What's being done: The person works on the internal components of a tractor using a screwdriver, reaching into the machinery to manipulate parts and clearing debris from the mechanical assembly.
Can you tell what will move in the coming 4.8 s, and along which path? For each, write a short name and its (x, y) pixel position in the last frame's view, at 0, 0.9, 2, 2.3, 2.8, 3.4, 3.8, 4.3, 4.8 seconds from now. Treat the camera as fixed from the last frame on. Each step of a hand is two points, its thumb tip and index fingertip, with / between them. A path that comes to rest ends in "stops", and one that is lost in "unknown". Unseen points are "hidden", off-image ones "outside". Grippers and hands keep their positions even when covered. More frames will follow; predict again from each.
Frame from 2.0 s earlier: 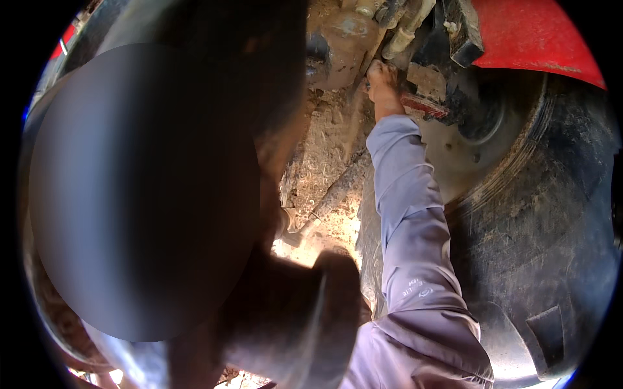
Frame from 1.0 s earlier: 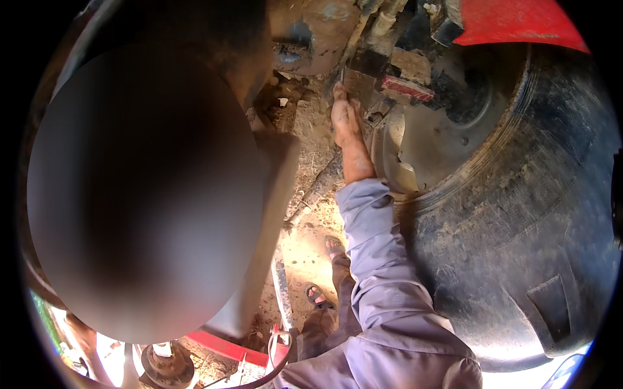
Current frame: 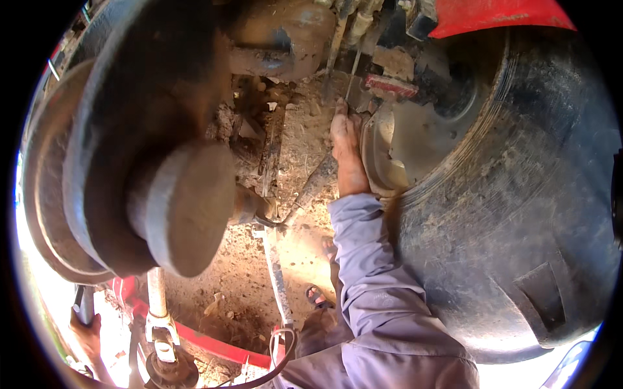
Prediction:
long screwdriver with teal handle: (349, 89) (341, 90) (352, 91) (345, 91) (348, 89) (360, 60) (350, 97) (342, 75) (332, 90)
right hand: (343, 99)/(352, 96) (338, 100)/(326, 111) (338, 99)/(330, 109) (335, 102)/(329, 116) (342, 103)/(321, 115) (352, 63)/(348, 64) (347, 108)/(337, 110) (340, 70)/(333, 75) (326, 97)/(329, 101)

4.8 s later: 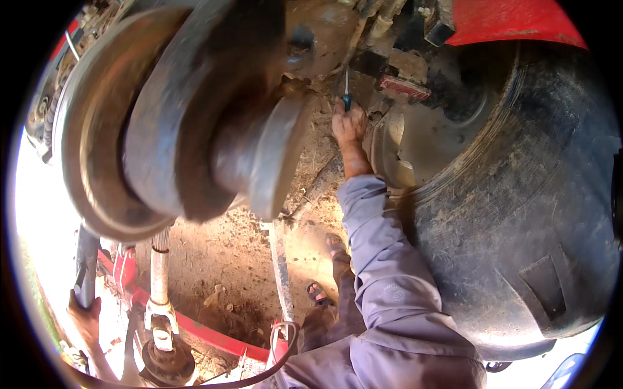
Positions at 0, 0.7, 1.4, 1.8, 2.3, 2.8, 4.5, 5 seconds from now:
long screwdriver with teal handle: (347, 89) (345, 69) (357, 78) (362, 83) (378, 70) (350, 103) (332, 266) (344, 265)
right hand: (340, 96)/(342, 100) (352, 63)/(345, 72) (359, 72)/(352, 81) (354, 97)/(349, 103) (370, 80)/(358, 83) (341, 118)/(330, 130) (341, 290)/(342, 298) unknown

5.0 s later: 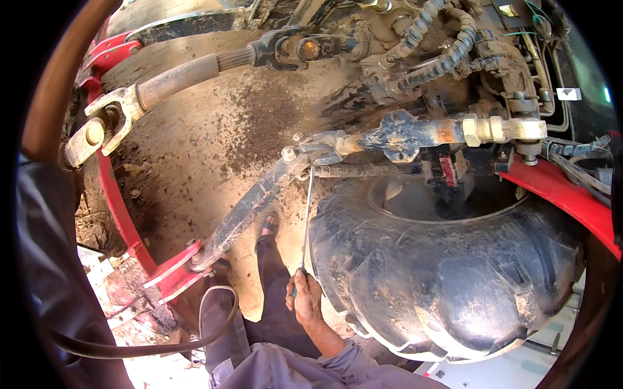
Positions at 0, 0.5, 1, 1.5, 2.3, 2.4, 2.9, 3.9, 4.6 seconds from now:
long screwdriver with teal handle: (352, 231) (368, 237) (384, 227) (407, 176) (414, 176) (430, 171) (454, 176) (508, 227) (541, 205)

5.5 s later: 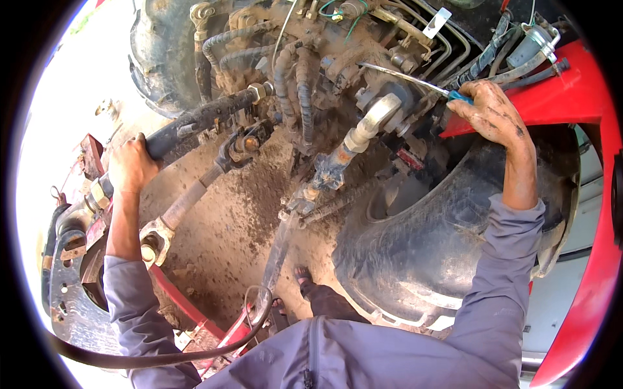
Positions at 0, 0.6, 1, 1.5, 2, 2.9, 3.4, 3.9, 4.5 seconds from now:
long screwdriver with teal handle: (426, 85) (425, 85) (422, 102) (430, 97) (411, 89) (418, 101) (345, 166) (342, 172) (332, 158)
right hand: (458, 103)/(466, 96) (457, 113)/(467, 99) (455, 137)/(460, 134) (467, 121)/(479, 131) (444, 101)/(456, 100) (457, 138)/(463, 135) (349, 196)/(344, 198) (347, 203)/(347, 209) (326, 199)/(323, 206)

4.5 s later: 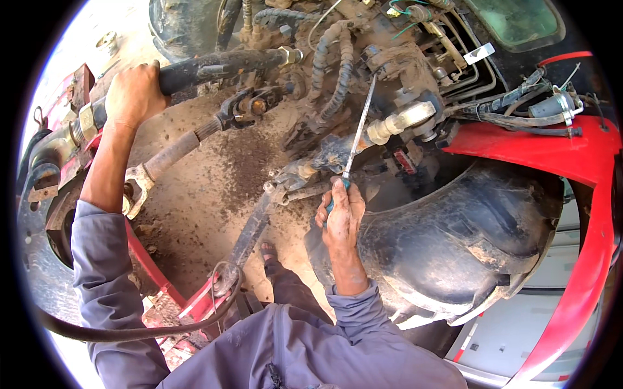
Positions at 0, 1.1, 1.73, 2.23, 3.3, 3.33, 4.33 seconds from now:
long screwdriver with teal handle: (355, 144) (358, 147) (352, 147) (362, 122) (364, 133) (362, 134) (363, 143)
left hand: (157, 92)/(149, 78) (157, 95)/(148, 77) (155, 93)/(147, 77) (141, 93)/(133, 77) (154, 92)/(146, 78) stops
right hand: (341, 182)/(334, 188) (351, 181)/(338, 181) (346, 180)/(329, 179) (356, 152)/(341, 155) (360, 161)/(340, 162) (357, 162)/(338, 164) (359, 172)/(338, 176)

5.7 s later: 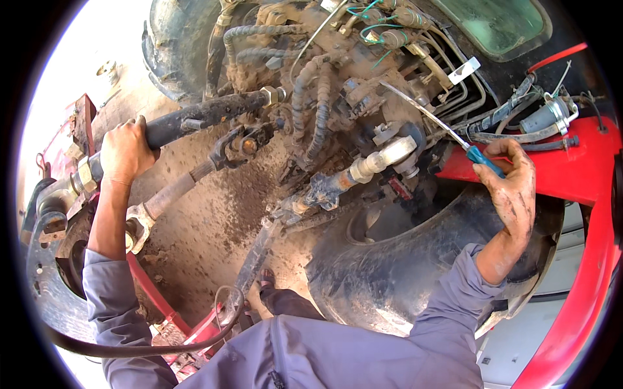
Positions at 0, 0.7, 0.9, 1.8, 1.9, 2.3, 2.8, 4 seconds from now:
long screwdriver with teal handle: (448, 130) (460, 110) (457, 86) (443, 71) (452, 68) (466, 72) (417, 75) (427, 42)
right hand: (483, 168)/(491, 154) (528, 78)/(534, 83) (540, 56)/(526, 50) (528, 42)/(504, 43) (544, 43)/(524, 44) (560, 64)/(534, 63) (463, 39)/(449, 45) (508, 4)/(480, 9)

